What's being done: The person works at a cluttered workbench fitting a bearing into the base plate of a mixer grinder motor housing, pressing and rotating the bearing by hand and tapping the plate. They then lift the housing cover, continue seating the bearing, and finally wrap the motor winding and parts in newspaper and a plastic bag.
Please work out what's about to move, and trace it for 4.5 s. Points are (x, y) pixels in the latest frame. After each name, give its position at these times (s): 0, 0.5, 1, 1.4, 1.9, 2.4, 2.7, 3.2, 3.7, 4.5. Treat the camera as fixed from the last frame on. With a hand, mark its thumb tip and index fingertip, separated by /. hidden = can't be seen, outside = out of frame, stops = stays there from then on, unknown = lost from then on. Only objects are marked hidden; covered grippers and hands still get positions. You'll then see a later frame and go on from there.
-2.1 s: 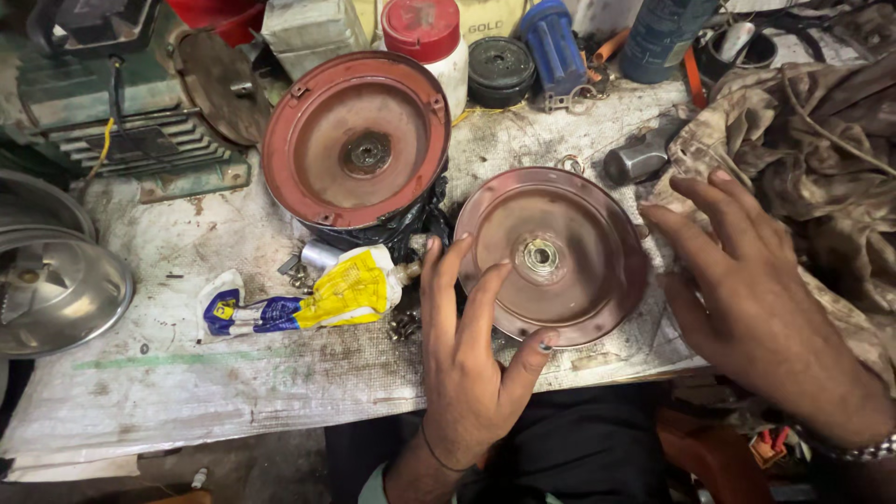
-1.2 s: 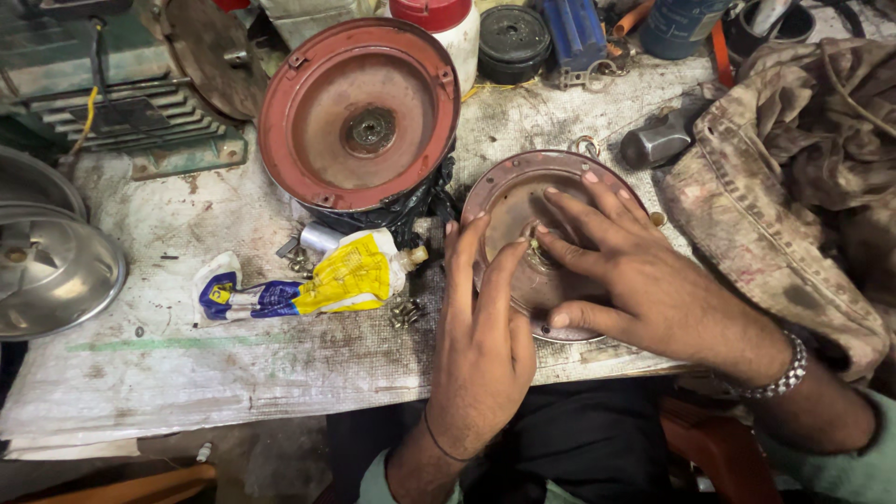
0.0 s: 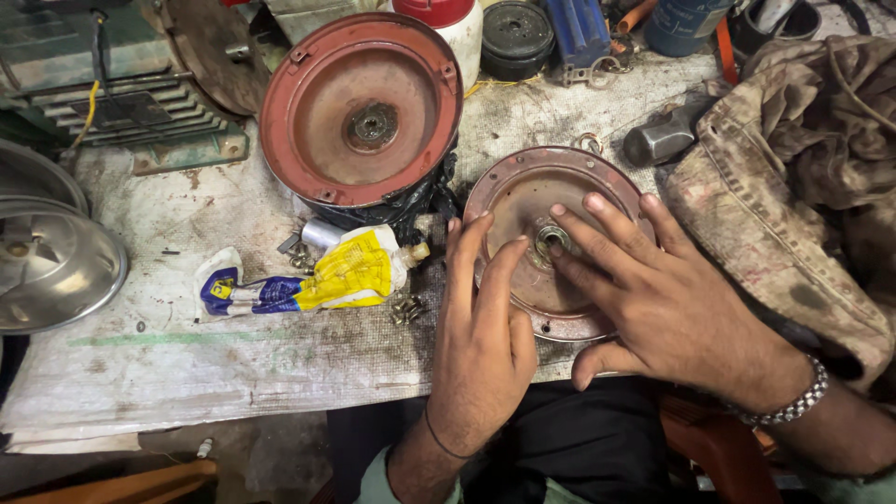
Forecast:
left hand: (510, 305)/(519, 238) (514, 309)/(519, 240) (513, 308)/(518, 239) (511, 309)/(517, 239) (513, 309)/(518, 236) (510, 308)/(516, 241) (510, 309)/(517, 241) (515, 310)/(514, 236) (538, 297)/(487, 238) (513, 296)/(489, 238)
right hand: (578, 385)/(567, 254) (585, 346)/(543, 234) (601, 375)/(561, 252) (606, 367)/(548, 259) (644, 324)/(569, 207) (626, 339)/(575, 214) (615, 356)/(569, 218) (603, 380)/(585, 209) (586, 347)/(627, 214) (546, 330)/(560, 223)

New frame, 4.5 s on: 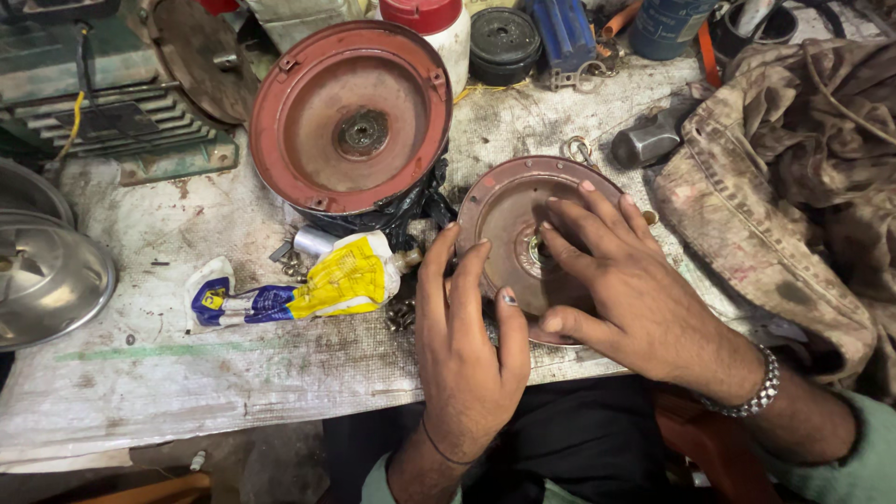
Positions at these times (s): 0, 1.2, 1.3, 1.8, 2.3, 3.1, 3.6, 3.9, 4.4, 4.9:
right hand: (537, 331)/(549, 226) (581, 364)/(548, 237) (581, 359)/(545, 228) (602, 391)/(568, 243) (590, 357)/(582, 229) (572, 366)/(565, 231) (566, 367)/(547, 231) (594, 374)/(563, 235) (583, 379)/(577, 242) (566, 376)/(568, 242)

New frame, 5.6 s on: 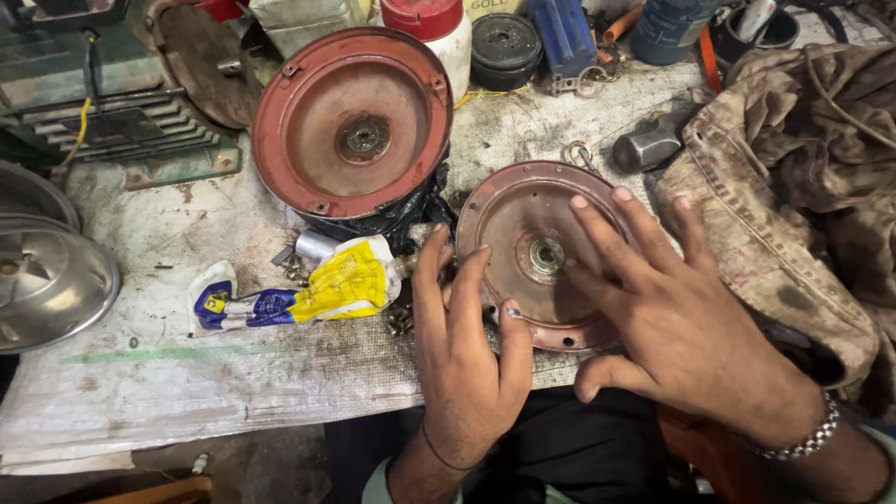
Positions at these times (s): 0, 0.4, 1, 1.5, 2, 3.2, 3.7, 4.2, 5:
right hand: (570, 399)/(575, 259) (577, 394)/(582, 254) (576, 382)/(577, 241) (560, 389)/(568, 246) (566, 386)/(563, 252) (588, 357)/(566, 262) (583, 357)/(563, 259) (610, 349)/(573, 244) (613, 367)/(577, 248)

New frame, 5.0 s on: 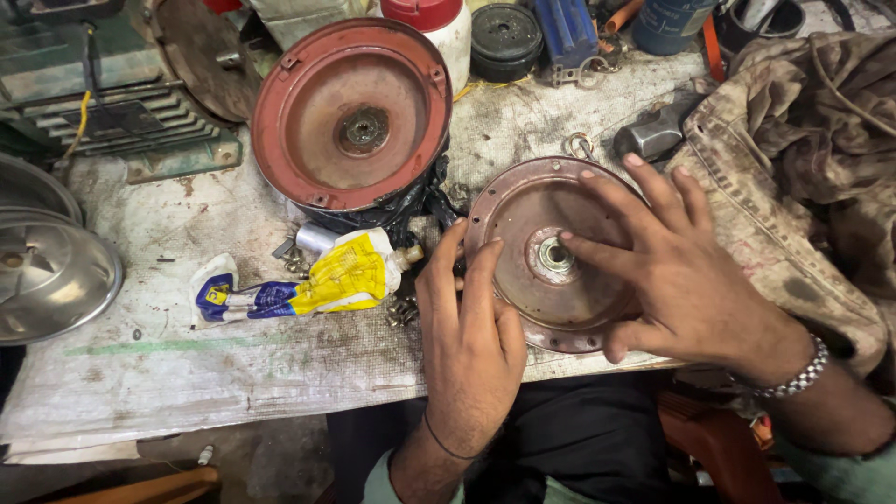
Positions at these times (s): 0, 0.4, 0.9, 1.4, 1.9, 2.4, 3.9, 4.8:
left hand: (494, 301)/(494, 240) (495, 299)/(496, 239) (493, 299)/(494, 239) (491, 299)/(495, 240) (493, 303)/(497, 241) (506, 309)/(498, 235) (499, 309)/(463, 232) (500, 302)/(479, 224)
right hand: (613, 357)/(578, 240) (589, 339)/(558, 234) (646, 310)/(565, 267) (623, 299)/(562, 236) (676, 333)/(592, 265) (686, 334)/(583, 264) (635, 405)/(565, 285) (623, 360)/(575, 273)

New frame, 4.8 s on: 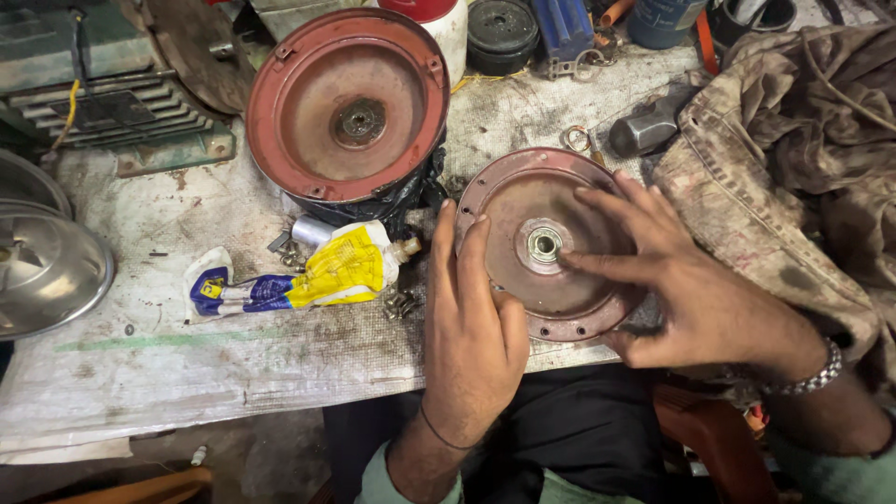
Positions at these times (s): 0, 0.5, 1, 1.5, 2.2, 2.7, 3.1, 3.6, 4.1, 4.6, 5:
left hand: (497, 293)/(475, 213) (498, 297)/(467, 219) (494, 293)/(461, 217) (493, 299)/(455, 215) (494, 304)/(461, 217) stops
right hand: (618, 351)/(570, 265) (577, 414)/(561, 267) (565, 425)/(541, 266) (597, 437)/(526, 231) (580, 416)/(569, 238) (577, 414)/(566, 256) (604, 375)/(572, 234) (574, 391)/(566, 236) (548, 396)/(550, 241) (576, 405)/(564, 246) (578, 393)/(561, 236)

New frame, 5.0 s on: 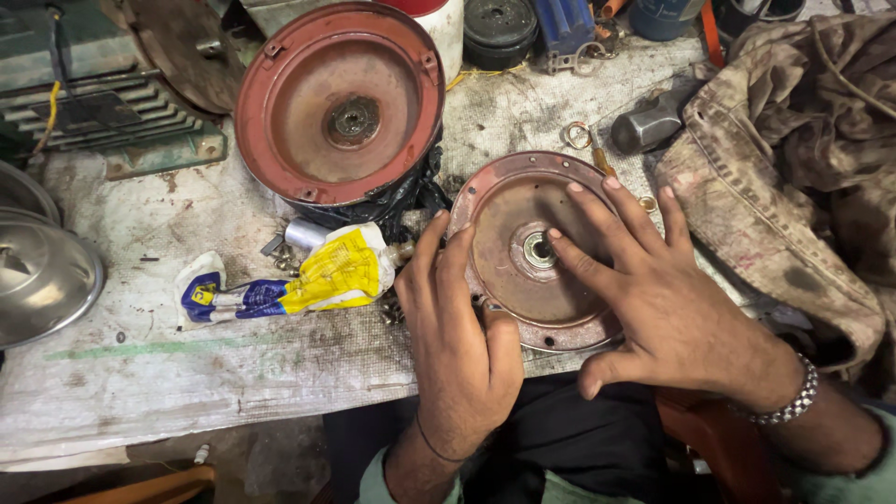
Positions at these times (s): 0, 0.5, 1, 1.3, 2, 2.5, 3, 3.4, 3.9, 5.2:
left hand: (495, 309)/(463, 221) (495, 310)/(460, 222) (496, 308)/(467, 223) (498, 302)/(473, 222) (500, 303)/(475, 221) (500, 300)/(475, 221) (501, 300)/(478, 222) (503, 303)/(477, 222) (504, 306)/(479, 223) (513, 303)/(487, 223)
right hand: (583, 400)/(564, 236) (560, 409)/(565, 242) (550, 420)/(567, 252) (561, 418)/(570, 257) (552, 402)/(535, 241) (579, 412)/(547, 235) (583, 402)/(582, 237) (568, 367)/(559, 228) (583, 358)/(530, 253) (644, 378)/(577, 257)

